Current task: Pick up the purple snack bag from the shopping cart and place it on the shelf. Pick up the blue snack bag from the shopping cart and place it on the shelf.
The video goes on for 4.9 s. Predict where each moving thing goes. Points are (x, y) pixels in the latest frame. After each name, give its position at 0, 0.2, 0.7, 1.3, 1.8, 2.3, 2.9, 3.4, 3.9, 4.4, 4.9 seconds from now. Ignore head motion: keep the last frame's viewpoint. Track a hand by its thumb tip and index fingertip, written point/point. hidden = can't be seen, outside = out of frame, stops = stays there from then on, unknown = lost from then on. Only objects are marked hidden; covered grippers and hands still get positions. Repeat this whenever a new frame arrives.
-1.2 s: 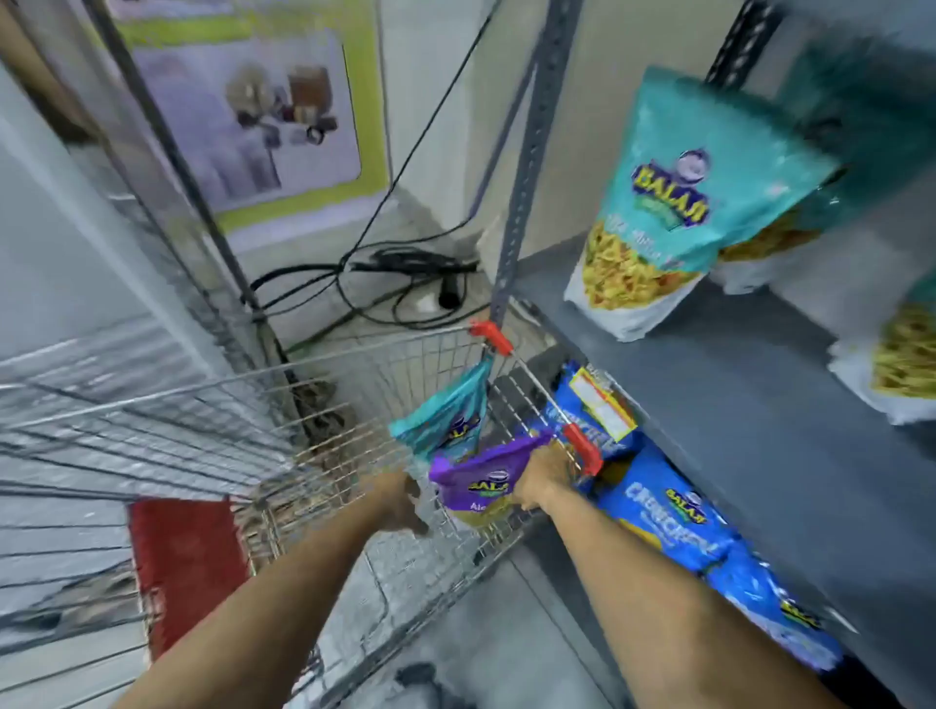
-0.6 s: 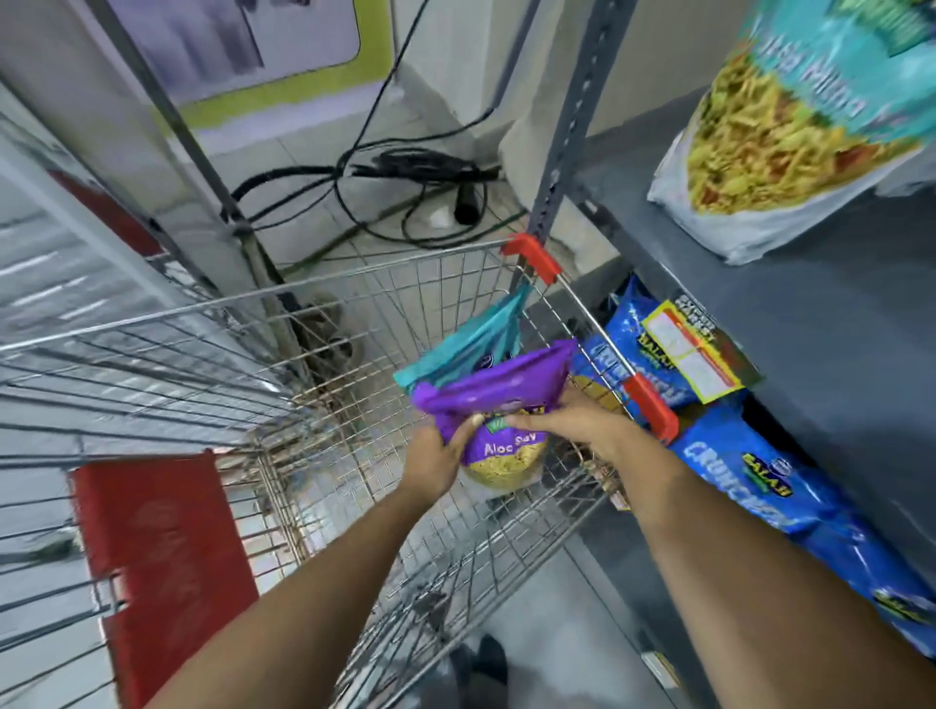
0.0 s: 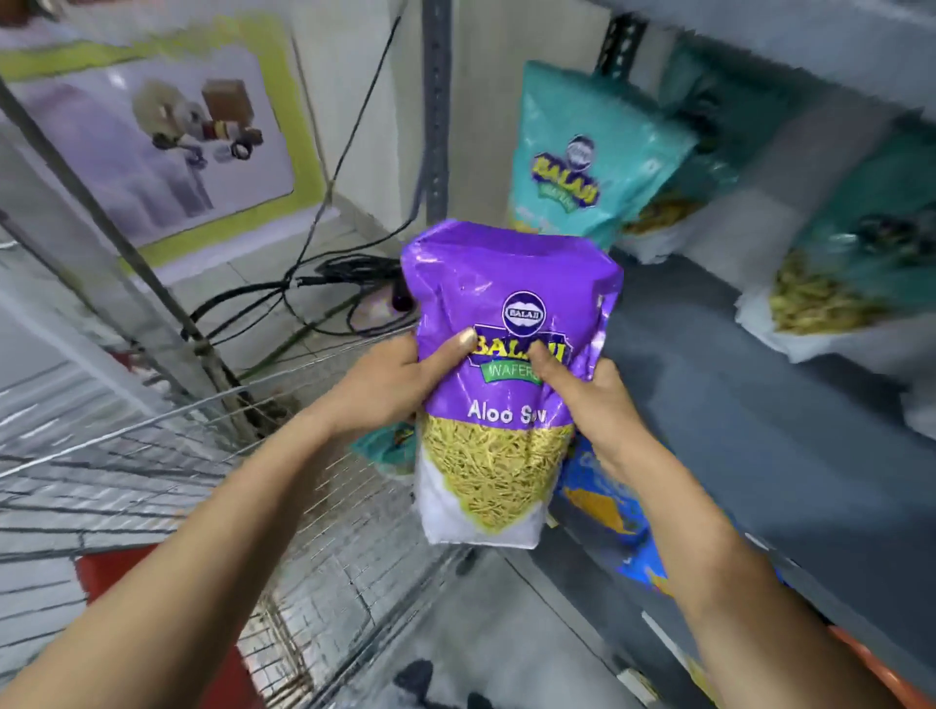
purple Aloo Sev snack bag: (502, 383) (668, 417) outside outside stops
teal Khatta Mitha snack bag: (386, 446) (386, 446) (386, 446) (386, 446) (386, 446) (386, 417) (439, 406) (777, 322) (772, 311) (773, 304) (781, 304)
teal Khatta Mitha snack bag: (582, 168) (582, 168) (582, 168) (582, 168) (582, 168) (582, 168) (582, 168) (582, 168) (582, 168) (557, 205) (553, 208)
left hand: (473, 335)/(477, 360) (671, 366)/(614, 399) outside (780, 462)/(777, 454) (377, 516)/(350, 514) (370, 418)/(377, 416) (414, 331)/(436, 343) (749, 249)/(771, 242) (629, 290)/(624, 298) (578, 314)/(511, 246) (578, 314)/(512, 255)
right hand: (523, 348)/(520, 345) (726, 394)/(713, 396) outside (894, 521)/outside (424, 469)/(428, 448) (390, 421)/(399, 404) (456, 354)/(464, 341) (804, 297)/(839, 281) (716, 373)/(758, 347) (671, 388)/(747, 356) (677, 386)/(756, 357)

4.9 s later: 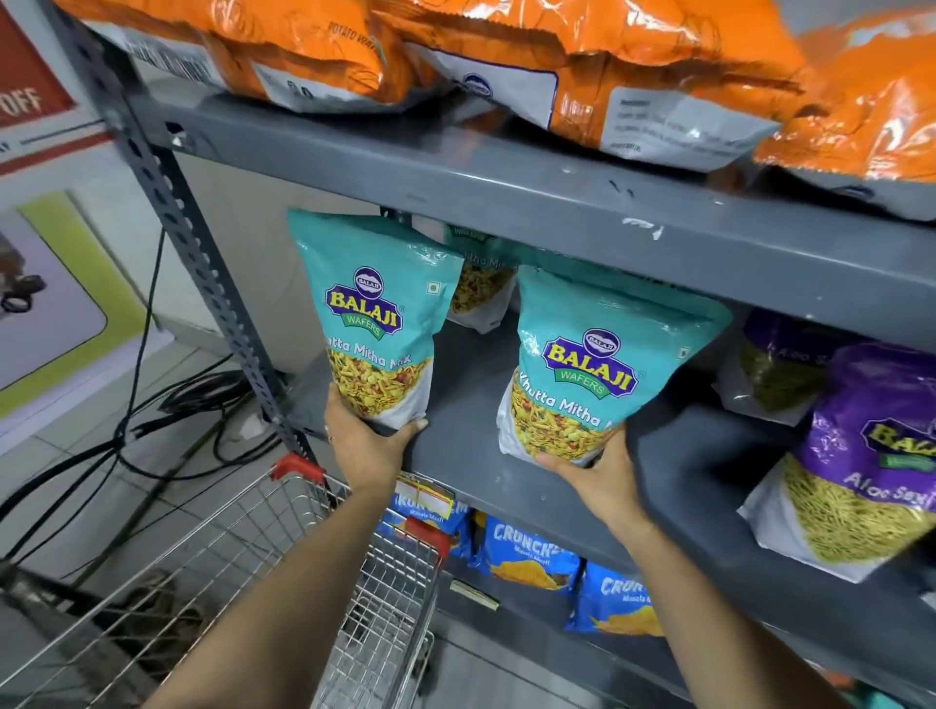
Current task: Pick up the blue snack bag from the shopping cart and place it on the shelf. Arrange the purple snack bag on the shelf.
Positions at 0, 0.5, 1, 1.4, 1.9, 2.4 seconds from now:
teal Khatta Mitha snack bag: (585, 368) (595, 374) (598, 378) (602, 386) stops
teal Khatta Mitha snack bag: (373, 319) (371, 320) (370, 320) (383, 344) stops
left hand: (428, 417)/(344, 379) (429, 417)/(343, 380) (437, 438)/(357, 406) (475, 461)/(463, 448) (817, 580)/(725, 477) (841, 573)/(774, 499)
right hand: (535, 460)/(589, 408) (544, 462)/(596, 412) (549, 466)/(602, 415) (572, 484)/(631, 423) outside outside

